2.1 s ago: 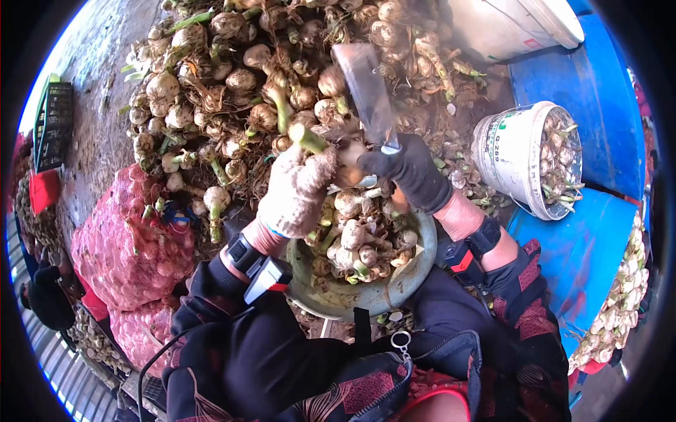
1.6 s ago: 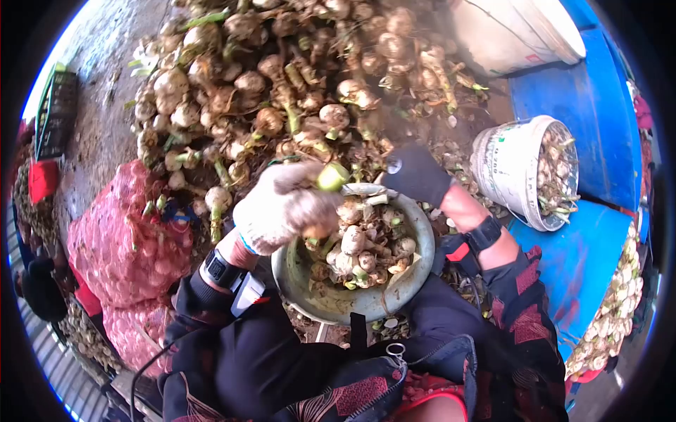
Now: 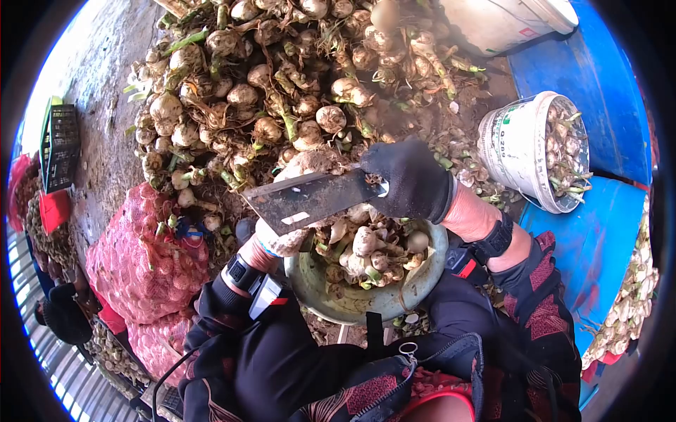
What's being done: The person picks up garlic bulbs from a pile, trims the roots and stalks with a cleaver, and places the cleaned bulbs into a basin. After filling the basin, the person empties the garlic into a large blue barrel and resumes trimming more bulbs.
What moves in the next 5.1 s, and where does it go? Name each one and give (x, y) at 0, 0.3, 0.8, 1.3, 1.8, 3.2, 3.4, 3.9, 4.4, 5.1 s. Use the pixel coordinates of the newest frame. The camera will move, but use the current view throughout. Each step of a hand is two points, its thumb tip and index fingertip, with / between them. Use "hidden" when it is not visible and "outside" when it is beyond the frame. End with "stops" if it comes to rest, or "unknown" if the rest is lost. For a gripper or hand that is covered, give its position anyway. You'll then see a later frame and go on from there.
steel cleaver: (314, 199) (337, 149) (353, 105) (385, 87) (364, 133) (360, 135) (317, 177) (310, 207) (366, 122) (391, 85)
garlic bulb with green stalk: (314, 166) (325, 205) (277, 114) (300, 177) (344, 231) (402, 283) stops
garlic bulb with green stalk: hidden hidden hidden hidden hidden (218, 166) (243, 163) (322, 170) (302, 146) (315, 192)
left hand: (314, 222)/(325, 194) (346, 245)/(346, 186) (261, 129)/(321, 110) (290, 173)/(305, 150) (337, 243)/(343, 189) (228, 174)/(216, 165) (251, 187)/(241, 155) (310, 222)/(322, 200) (294, 172)/(320, 134) (322, 166)/(324, 155)
right hand: (369, 189)/(364, 175) (380, 164)/(378, 156) (350, 204)/(369, 181) (381, 161)/(391, 153) (382, 187)/(391, 183) (374, 191)/(382, 181) (356, 195)/(360, 184) (361, 199)/(361, 185) (388, 171)/(399, 161) (383, 162)/(396, 157)

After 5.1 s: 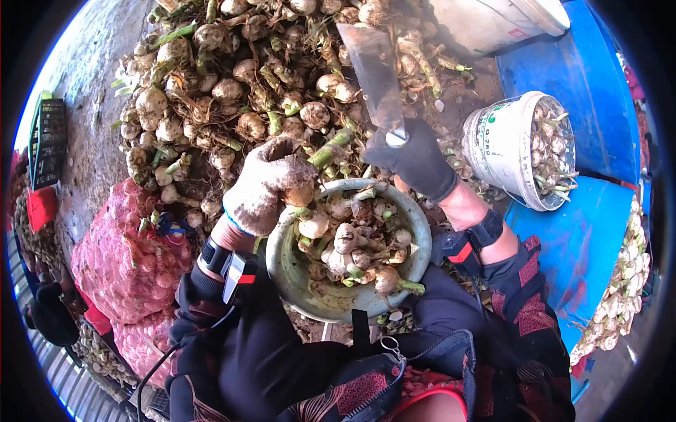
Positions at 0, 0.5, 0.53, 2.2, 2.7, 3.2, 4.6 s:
steel cleaver: (375, 80) (319, 131) (323, 144) (291, 185) (293, 200) (348, 117) (349, 139)
garlic bulb with green stalk: (297, 188) (287, 197) (273, 195) (405, 230) stops
garlic bulb with stalk: hidden hidden hidden (245, 164) (287, 172) (273, 151) hidden
left hand: (304, 160)/(306, 149) (271, 174)/(273, 162) (259, 175)/(263, 166) (253, 186)/(250, 162) (292, 216)/(308, 197) (250, 178)/(289, 148) (251, 229)/(244, 213)
right hand: (365, 157)/(379, 152) (358, 187)/(367, 176) (359, 189)/(368, 177) (338, 198)/(344, 187) (344, 194)/(347, 182) (374, 167)/(380, 158) (358, 193)/(366, 179)

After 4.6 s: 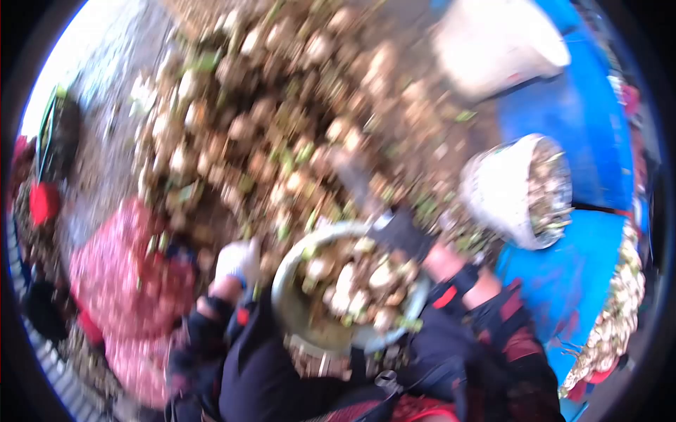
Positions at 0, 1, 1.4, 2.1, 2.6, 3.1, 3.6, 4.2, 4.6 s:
steel cleaver: (357, 185) (405, 206) (334, 265) (338, 160) (350, 129) (334, 147) (353, 178) (305, 209) (288, 232)
garlic bulb with green stalk: hidden (270, 212) (324, 202) (334, 276) (267, 160) (279, 202) (375, 293) hidden hidden
dirty garlic bulb with stalk: (235, 194) (235, 194) (235, 194) (235, 194) (233, 193) (232, 193) (231, 193) (246, 201) (287, 203)
left hand: (259, 262)/(252, 247) (260, 200)/(284, 201) (322, 271)/(327, 226) (331, 336)/(359, 233) (234, 175)/(301, 147) (274, 192)/(293, 180) (242, 204)/(224, 194) (254, 219)/(247, 190) (274, 252)/(278, 236)
right hand: (363, 236)/(371, 223) (429, 276)/(445, 246) (393, 259)/(404, 249) (380, 180)/(389, 180) (331, 224)/(333, 192) (348, 216)/(360, 204) (366, 232)/(372, 222) (348, 221)/(351, 214) (336, 230)/(337, 217)

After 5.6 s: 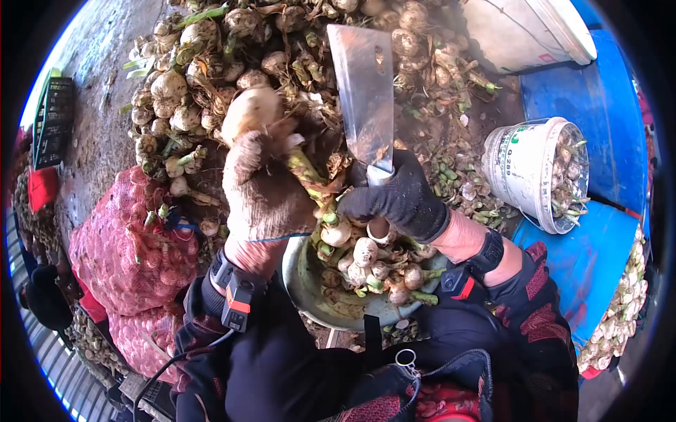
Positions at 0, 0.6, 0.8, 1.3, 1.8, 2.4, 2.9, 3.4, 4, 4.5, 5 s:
steel cleaver: (364, 97) (382, 77) (387, 79) (369, 135) (355, 144) (295, 188) (303, 209) (379, 135) (376, 97) (351, 146) (348, 156)
dirty garlic bulb with stalk: (254, 116) (283, 204) (294, 194) (345, 263) (357, 254) hidden hidden hidden hidden hidden hidden
garlic bulb with brown stalk: (179, 187) (179, 187) (179, 187) (179, 187) (213, 173) (294, 149) (313, 165) (299, 192) (288, 178) (335, 219) (334, 279)
small garlic bulb with stalk: (208, 227) (208, 227) (208, 227) (208, 227) (208, 227) (208, 227) (208, 227) (208, 227) (208, 227) (208, 227) (214, 208)
left hand: (248, 140)/(281, 107) (268, 165)/(294, 160) (280, 169)/(298, 163) (315, 234)/(313, 182) (199, 184)/(177, 180) (300, 193)/(297, 145) (296, 218)/(301, 191) (294, 228)/(321, 184) (292, 168)/(302, 154) (306, 242)/(310, 180) (208, 228)/(200, 216)
right hand: (341, 202)/(359, 192) (370, 171)/(380, 160) (376, 163)/(386, 152) (379, 193)/(387, 186) (369, 200)/(376, 195) (352, 189)/(354, 175) (362, 201)/(364, 184) (393, 173)/(403, 168) (376, 179)/(385, 172) (375, 208)/(375, 202) (368, 218)/(374, 209)

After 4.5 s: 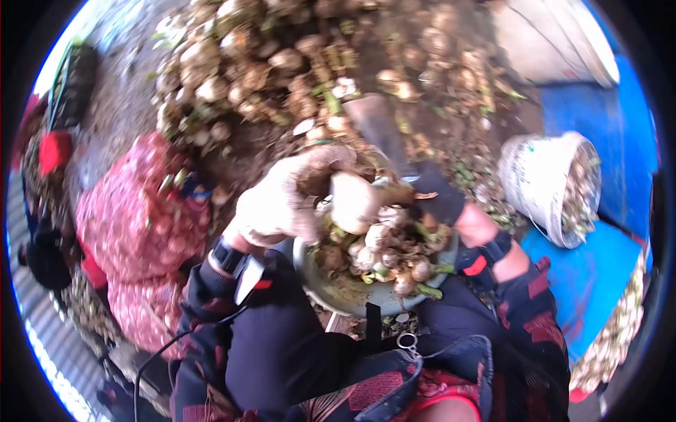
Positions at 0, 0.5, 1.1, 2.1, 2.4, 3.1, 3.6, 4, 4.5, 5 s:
steel cleaver: (378, 132) (375, 140) (328, 163) (421, 97) (449, 105) (434, 132) (425, 132) (412, 134) (342, 173) (383, 145)
garlic bulb with brown stalk: (354, 200) (345, 262) stops
small garlic bulb with stalk: (220, 195) (233, 175) (256, 142) (344, 115) (351, 148) (394, 214) stops
dirty garlic bulb with green stalk: hidden hidden hidden hidden hidden hidden (319, 144) (316, 148) (337, 139) (351, 196)
left hand: (332, 212)/(341, 155) (224, 199)/(217, 186) (270, 147)/(272, 131) (353, 121)/(363, 106) (358, 140)/(377, 133) (372, 180)/(365, 151) (323, 162)/(311, 135) (319, 143)/(313, 138) (326, 186)/(337, 166) (362, 219)/(369, 171)
right hand: (395, 193)/(395, 189) (388, 202)/(394, 195) (376, 191)/(384, 184) (406, 173)/(412, 170) (417, 177)/(424, 168) (430, 195)/(436, 191) (426, 190)/(432, 187) (418, 193)/(425, 190) (400, 184)/(404, 170) (423, 175)/(426, 167)

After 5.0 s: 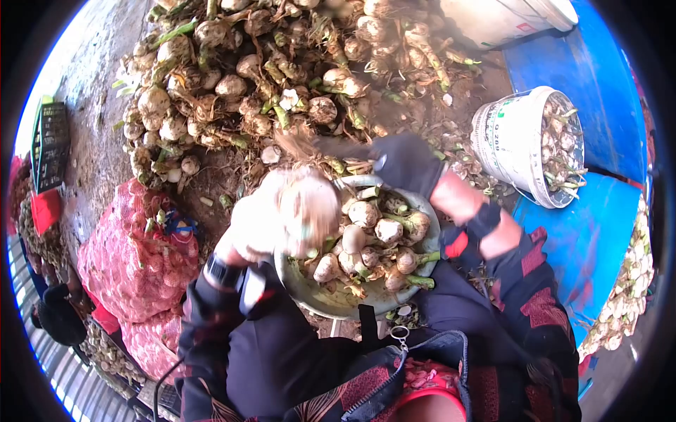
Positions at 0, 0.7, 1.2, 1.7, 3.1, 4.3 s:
steel cleaver: (333, 148) (318, 156) (361, 92) (370, 116) (335, 132) (370, 126)
dirty garlic bulb with green stalk: (309, 206) (269, 107) (282, 145) (330, 245) stops
large garlic bulb with stalk: (295, 130) (295, 130) (295, 130) (295, 130) (290, 128) (331, 208)
left hand: (306, 230)/(308, 181) (241, 108)/(283, 101) (252, 134)/(274, 115) (301, 143)/(289, 133) (294, 151)/(293, 138) (329, 243)/(316, 153)
right hand: (380, 168)/(382, 160) (362, 201)/(369, 191) (352, 165)/(365, 165) (374, 179)/(383, 181) (374, 169)/(378, 154) (399, 149)/(399, 137)

